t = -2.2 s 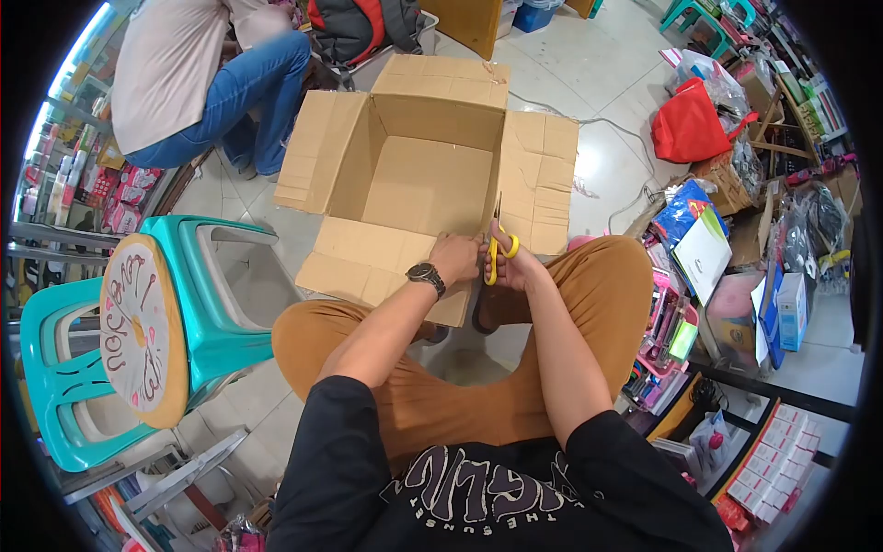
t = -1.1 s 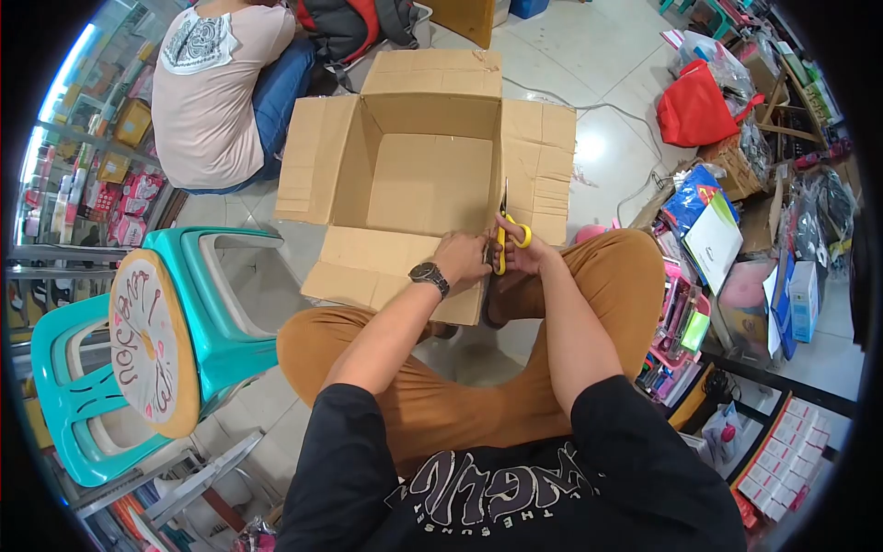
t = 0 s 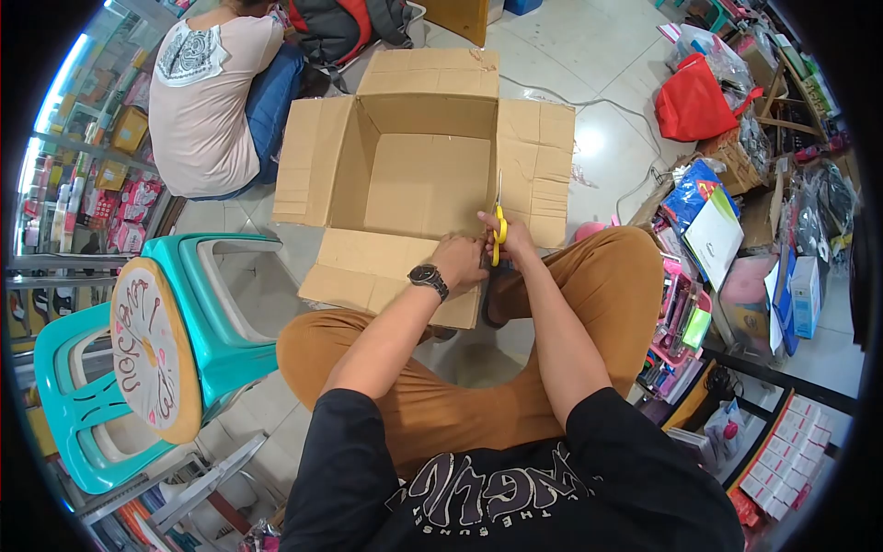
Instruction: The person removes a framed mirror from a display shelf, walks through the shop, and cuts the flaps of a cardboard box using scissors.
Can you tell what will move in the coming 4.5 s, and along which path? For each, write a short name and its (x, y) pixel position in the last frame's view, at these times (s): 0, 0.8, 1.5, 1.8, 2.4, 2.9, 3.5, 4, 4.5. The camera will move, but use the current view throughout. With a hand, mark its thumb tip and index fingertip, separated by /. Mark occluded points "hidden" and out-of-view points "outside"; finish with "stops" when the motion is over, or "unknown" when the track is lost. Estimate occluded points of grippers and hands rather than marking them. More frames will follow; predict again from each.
yellow-handled scissors: (498, 225) (520, 233) (525, 238) (529, 232) (531, 226) (553, 230) (537, 224) stops
open cardboard box: (426, 181) (453, 182) (453, 182) (453, 182) (453, 182) (465, 179) (452, 182) stops
left hand: (478, 269)/(472, 249) (534, 236)/(521, 266) (536, 244)/(525, 269) (538, 244)/(526, 267) (531, 238)/(509, 244) (530, 262)/(525, 233) (505, 269)/(510, 238) stops
right hand: (481, 213)/(487, 232) (505, 229)/(507, 243) (513, 239)/(514, 247) (514, 235)/(517, 243) (522, 216)/(520, 239) (542, 212)/(538, 239) (527, 204)/(524, 233) (523, 206)/(524, 234) (517, 212)/(523, 232)

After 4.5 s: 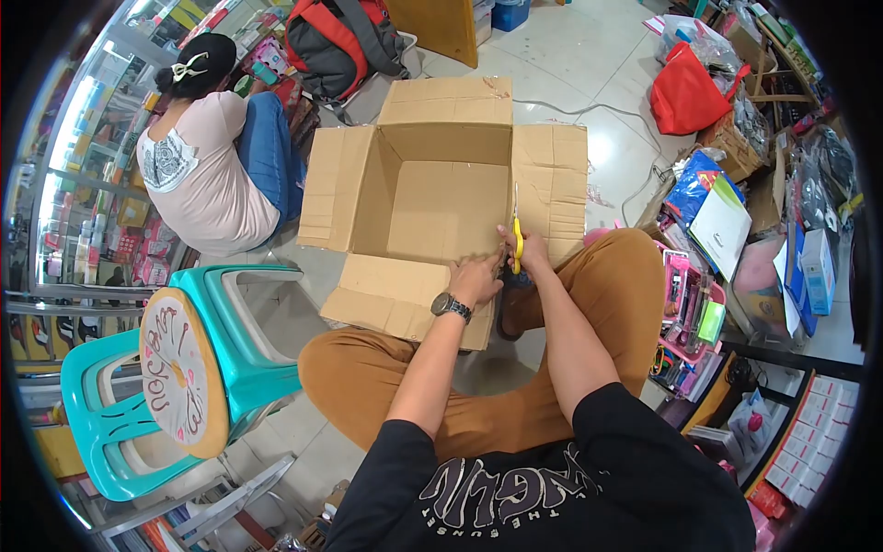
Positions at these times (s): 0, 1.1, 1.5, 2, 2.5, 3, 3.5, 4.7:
yellow-handled scissors: (517, 233) (518, 229) (520, 220) (517, 222) (523, 222) (528, 234) (524, 226) (521, 214)
left hand: (495, 281)/(499, 251) (495, 284)/(499, 251) (496, 290)/(500, 254) (498, 287)/(500, 251) (504, 283)/(503, 251) (507, 290)/(502, 265) (494, 297)/(497, 266) (531, 238)/(526, 258)
right hand: (498, 227)/(508, 246) (499, 220)/(509, 239) (503, 203)/(509, 235) (502, 222)/(508, 235) (505, 219)/(511, 234) (522, 212)/(517, 243) (514, 203)/(511, 238) (506, 205)/(512, 229)

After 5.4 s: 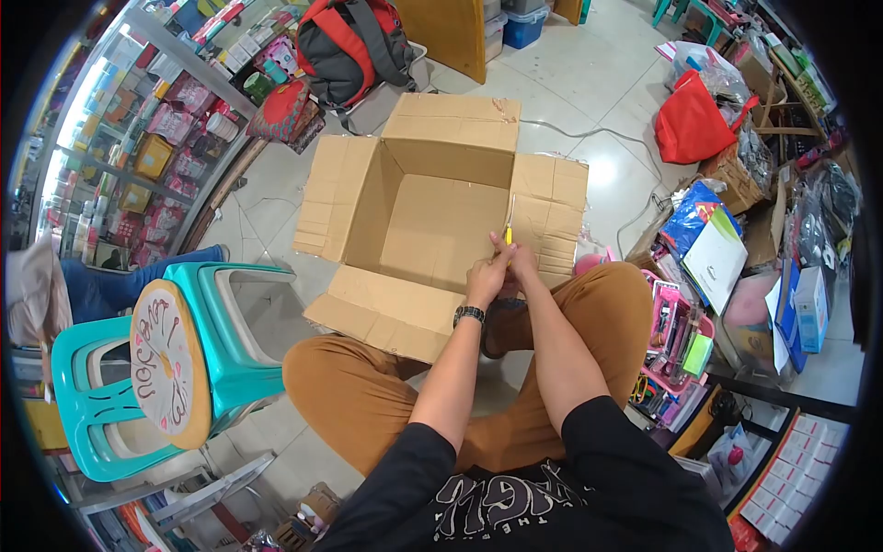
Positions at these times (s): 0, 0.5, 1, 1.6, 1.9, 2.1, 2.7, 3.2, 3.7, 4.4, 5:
yellow-handled scissors: (509, 235) (509, 235) (505, 252) (505, 247) (507, 233) (506, 229) (493, 218) (490, 221) (515, 216) (521, 224) (519, 229)
left hand: (512, 247)/(505, 279) (513, 253)/(500, 282) (496, 254)/(497, 287) (488, 257)/(495, 288) (493, 260)/(500, 291) (498, 260)/(503, 289) (498, 222)/(496, 257) (493, 225)/(493, 254) (518, 226)/(517, 241) (504, 235)/(517, 248) (517, 272)/(523, 260)
right hand: (494, 236)/(499, 256) (492, 239)/(497, 254) (500, 251)/(494, 257) (499, 242)/(491, 251) (503, 227)/(495, 239) (503, 224)/(497, 237) (488, 221)/(485, 232) (485, 222)/(479, 229) (508, 220)/(503, 224) (520, 220)/(508, 228) (520, 217)/(511, 231)

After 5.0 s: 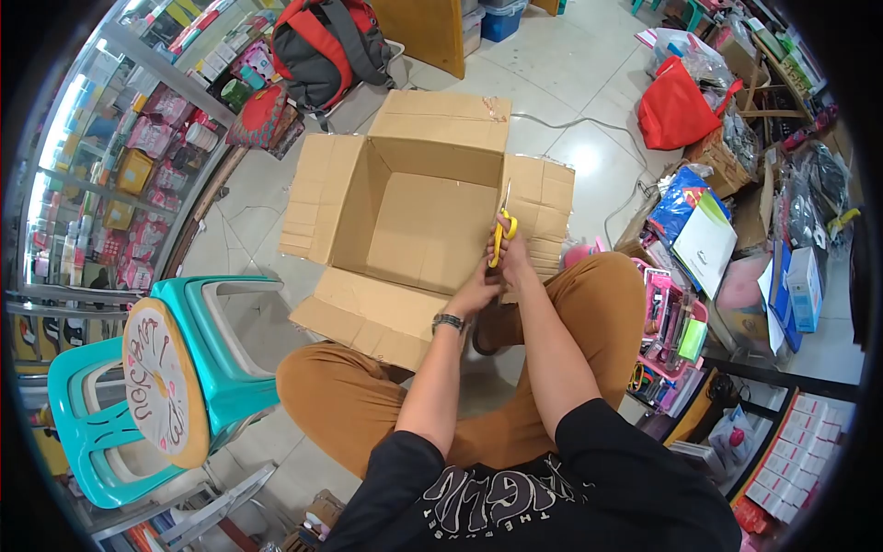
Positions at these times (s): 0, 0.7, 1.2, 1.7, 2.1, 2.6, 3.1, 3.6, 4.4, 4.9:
yellow-handled scissors: (502, 228) (494, 211) (491, 214) (489, 210) (482, 210) (483, 205) (474, 208) (473, 207) (471, 205) (467, 193)
open cardboard box: (426, 222) (417, 214) (414, 216) (406, 218) (403, 218) (401, 223) (396, 224) (393, 226) (386, 229) (384, 235)
left hand: (503, 272)/(509, 260) (493, 269)/(494, 252) (491, 273)/(492, 255) (487, 273)/(488, 256) (484, 273)/(484, 256) (482, 278)/(483, 261) (480, 278)/(481, 260) (480, 278)/(483, 261) (475, 281)/(478, 264) (470, 282)/(472, 266)
right hand: (503, 215)/(494, 230) (484, 199)/(482, 217) (482, 205)/(482, 222) (479, 200)/(479, 216) (472, 201)/(473, 217) (476, 191)/(474, 211) (467, 197)/(468, 213) (465, 196)/(467, 211) (461, 198)/(463, 207) (459, 183)/(462, 200)

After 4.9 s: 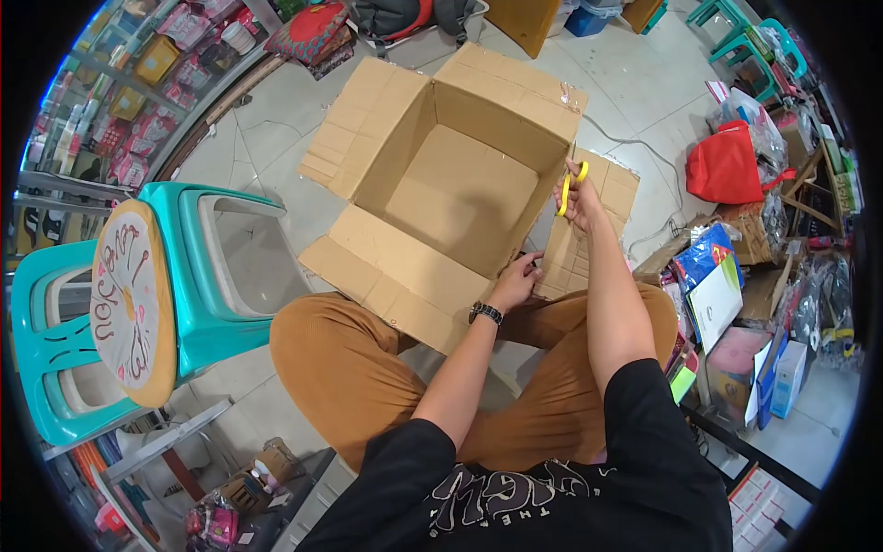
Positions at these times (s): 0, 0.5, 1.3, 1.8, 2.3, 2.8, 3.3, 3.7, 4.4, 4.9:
yellow-handled scissors: (570, 178) (565, 185) (568, 172) (565, 178) (569, 168) (571, 168) (643, 148) (749, 252) (791, 286) (788, 276)
open cardboard box: (466, 189) (465, 185) (462, 183) (461, 182) (462, 184) (465, 178) (458, 192) (475, 192) (542, 228) (534, 224)
left hand: (537, 271)/(543, 254) (536, 271)/(541, 254) (535, 271)/(541, 254) (535, 271)/(541, 253) (533, 272)/(537, 254) (536, 265)/(541, 249) (540, 279)/(541, 264) (546, 263)/(541, 254) (575, 319)/(565, 317) (523, 336)/(522, 327)
right hand: (567, 164)/(560, 183) (559, 172)/(555, 184) (565, 154)/(557, 174) (559, 167)/(553, 178) (566, 153)/(557, 170) (570, 156)/(560, 165) (683, 164)/(625, 136) (759, 260)/(744, 227) (809, 269)/(794, 248) (800, 281)/(785, 255)

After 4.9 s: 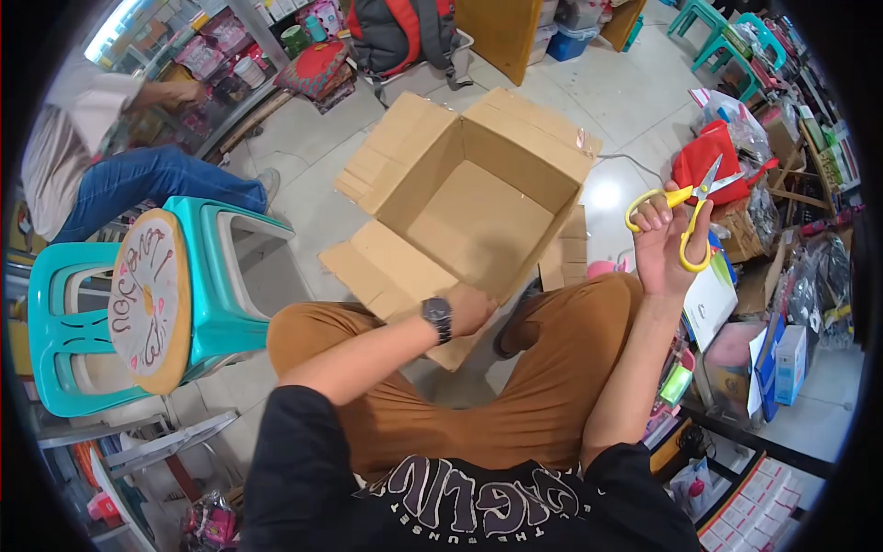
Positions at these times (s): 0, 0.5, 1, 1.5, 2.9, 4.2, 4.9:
yellow-handled scissors: (688, 204) (581, 209) (541, 223) (529, 234) (404, 272) (404, 292) (409, 286)
open cardboard box: (477, 214) (478, 203) (492, 194) (476, 183) (442, 176) (450, 193) (457, 190)
left hand: (482, 313)/(481, 306) (484, 326)/(504, 306) (479, 309)/(501, 281) (426, 263)/(424, 238) (380, 261)/(379, 272) (385, 265)/(387, 285) (377, 258)/(388, 278)
right hand: (705, 206)/(679, 186) (565, 221)/(560, 200) (534, 248)/(557, 232) (522, 259)/(541, 239) (395, 273)/(396, 290) (396, 298)/(400, 307) (405, 278)/(402, 302)

